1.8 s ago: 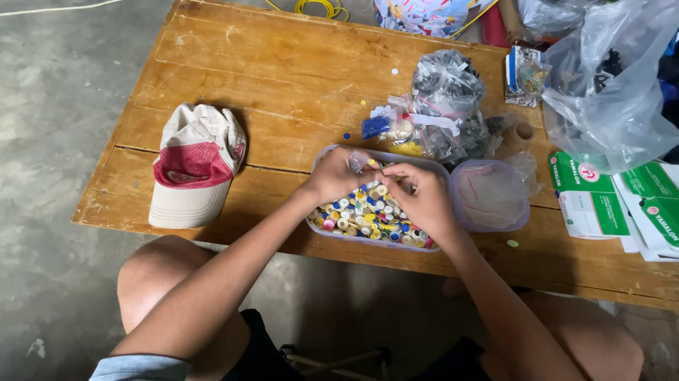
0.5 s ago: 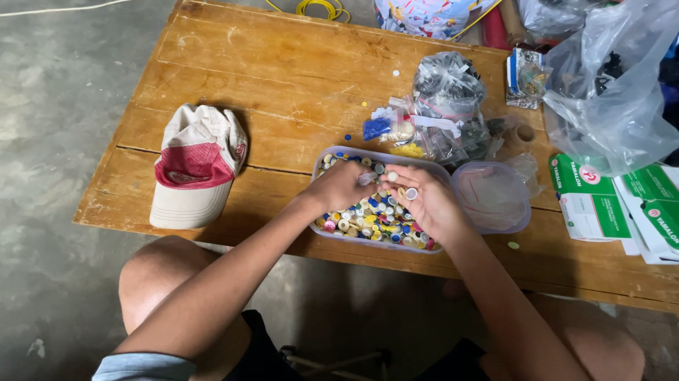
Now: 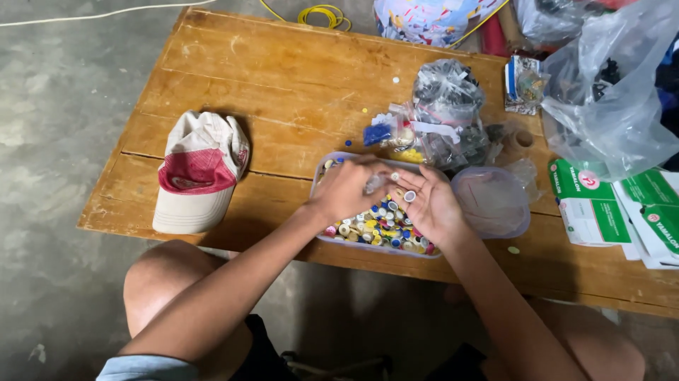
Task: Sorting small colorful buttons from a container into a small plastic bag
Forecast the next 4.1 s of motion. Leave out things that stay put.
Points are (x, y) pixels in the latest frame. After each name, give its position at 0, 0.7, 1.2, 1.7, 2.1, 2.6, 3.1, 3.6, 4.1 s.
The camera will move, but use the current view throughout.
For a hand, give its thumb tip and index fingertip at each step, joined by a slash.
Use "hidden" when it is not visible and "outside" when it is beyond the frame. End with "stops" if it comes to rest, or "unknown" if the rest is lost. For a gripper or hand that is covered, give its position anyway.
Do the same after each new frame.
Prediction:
small clear plastic bag: (375, 183) (370, 177) (372, 186) (372, 185) (376, 197) (368, 185) (382, 220) (386, 218) (384, 205)
pink button: hidden hidden hidden hidden hidden (419, 231) (419, 231) (419, 228) (396, 210)
left hand: (387, 191)/(393, 181) (391, 181)/(395, 174) (394, 207)/(383, 195) (398, 200)/(387, 197) (388, 210)/(387, 206) (374, 194)/(377, 177) (396, 233)/(396, 222) (391, 236)/(392, 223) (396, 221)/(395, 213)
right hand: (422, 165)/(398, 169) (397, 171)/(391, 166) (384, 182)/(381, 175) (390, 180)/(377, 171) (394, 210)/(390, 202) (398, 198)/(396, 195) (425, 218)/(424, 224) (421, 243)/(432, 229) (398, 220)/(395, 211)

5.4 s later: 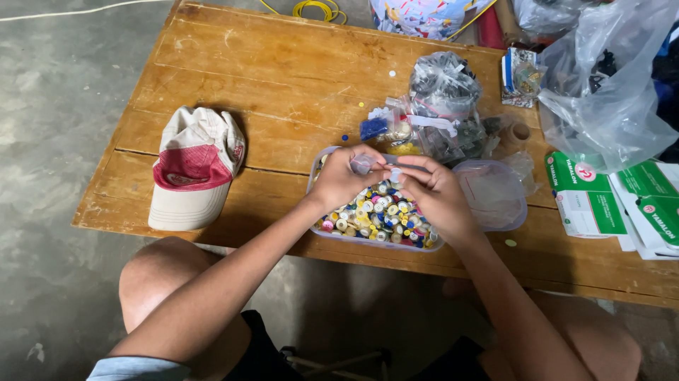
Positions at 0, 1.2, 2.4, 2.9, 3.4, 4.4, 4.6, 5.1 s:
small clear plastic bag: (362, 164) (372, 177) (373, 175) (379, 169) (377, 177) (386, 177) (385, 176) (374, 174)
left hand: (387, 176)/(387, 162) (398, 192)/(394, 178) (398, 192)/(394, 172) (393, 176)/(392, 164) (396, 186)/(398, 163) (398, 193)/(399, 166) (397, 190)/(402, 162) (371, 143)/(380, 145)
right hand: (397, 178)/(397, 159) (388, 177)/(374, 161) (406, 172)/(394, 166) (430, 243)/(438, 227) (419, 215)/(415, 214) (402, 174)/(402, 166) stops

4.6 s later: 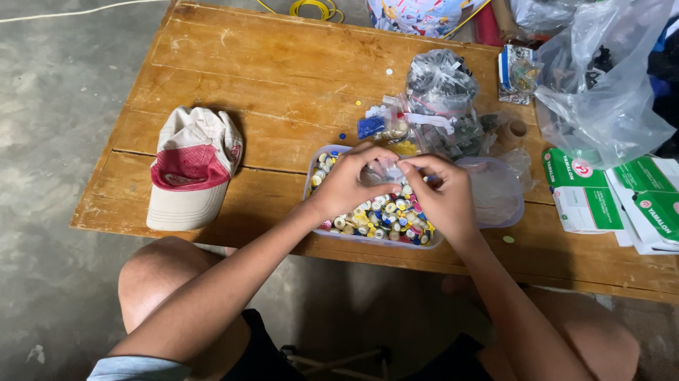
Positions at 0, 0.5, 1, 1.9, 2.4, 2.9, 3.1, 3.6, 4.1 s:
small clear plastic bag: (382, 173) (371, 171) (356, 147) (365, 167) (360, 168) (357, 182) (363, 181) (361, 166) (353, 163)
left hand: (394, 187)/(399, 158) (368, 140)/(377, 142) (375, 150)/(377, 154) (375, 169)/(378, 173) (369, 175)/(367, 170) (367, 189)/(365, 184) (371, 178)/(369, 181) (369, 163)/(366, 163) (360, 166)/(358, 161)
right hand: (404, 165)/(399, 162) (403, 170)/(399, 161) (349, 228)/(363, 173) (377, 188)/(380, 173) (385, 228)/(388, 183) (378, 231)/(394, 176) (379, 222)/(391, 177) (375, 195)/(382, 169) (373, 195)/(374, 171)

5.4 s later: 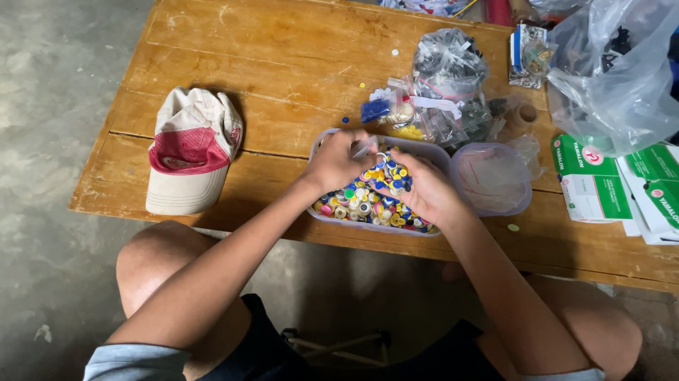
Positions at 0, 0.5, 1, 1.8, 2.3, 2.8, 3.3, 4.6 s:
small clear plastic bag: (364, 147) (363, 143) (364, 148) (362, 147) (366, 157) (345, 161) (342, 162) (342, 169)
handful of colorful buttons: (392, 177) (392, 175) (393, 176) (393, 177) (398, 179) (376, 180) (369, 177) hidden
left hand: (376, 160)/(375, 155) (373, 155)/(374, 147) (372, 160)/(375, 156) (375, 159)/(375, 149) (377, 165)/(379, 154) (360, 167)/(361, 161) (355, 169)/(359, 160) (349, 173)/(347, 172)
right hand: (390, 146)/(387, 151) (409, 133)/(383, 150) (418, 134)/(382, 148) (405, 144)/(386, 148) (409, 141)/(391, 146) (389, 139)/(370, 146) (374, 148)/(358, 143) (404, 188)/(405, 162)

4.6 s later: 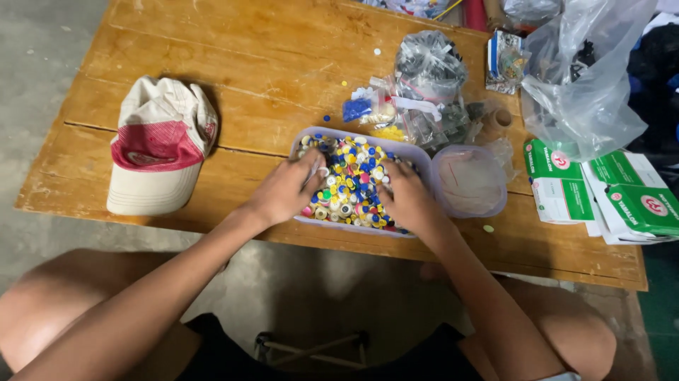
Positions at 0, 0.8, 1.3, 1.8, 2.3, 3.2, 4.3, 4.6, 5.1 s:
small clear plastic bag: (316, 169) (319, 168) (375, 186) (377, 172) (341, 178) (391, 124) (300, 127) (306, 149) (319, 157)
white rimmed button: hidden (350, 169) (423, 145) (389, 168) hidden hidden hidden hidden hidden
left hand: (324, 173)/(321, 172) (350, 168)/(354, 158) (393, 147)/(403, 158) (395, 175)/(402, 167) (365, 201)/(368, 163) (376, 114)/(378, 113) (304, 136)/(298, 119) (301, 164)/(301, 142) (317, 173)/(313, 160)
right hand: (380, 189)/(381, 163) (360, 168)/(357, 162) (430, 144)/(429, 138) (397, 167)/(390, 160) (360, 178)/(356, 174) (421, 146)/(421, 139) (332, 206)/(317, 193) (379, 179)/(383, 183) (342, 203)/(338, 196)

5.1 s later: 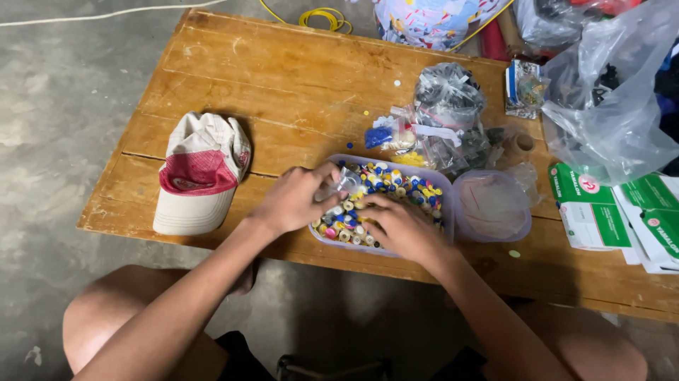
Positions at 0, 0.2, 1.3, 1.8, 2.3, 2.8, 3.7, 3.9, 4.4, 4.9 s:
small clear plastic bag: (343, 183) (354, 189) (367, 166) (372, 165) (362, 169) (371, 168) (356, 162) (355, 185) (355, 191) (354, 180)
left hand: (341, 198)/(337, 186) (350, 202)/(343, 188) (378, 158)/(373, 161) (383, 142)/(388, 151) (360, 140)/(370, 153) (378, 150)/(379, 153) (373, 153)/(373, 160) (365, 199)/(362, 184) (359, 200)/(350, 167) (366, 189)/(364, 181)
right hand: (365, 226)/(360, 220) (375, 221)/(373, 213) (400, 208)/(396, 194) (384, 207)/(383, 187) (394, 214)/(391, 201) (379, 225)/(374, 221) (378, 225)/(373, 219) (396, 207)/(390, 203) (401, 206)/(411, 193) (390, 195)/(393, 189)

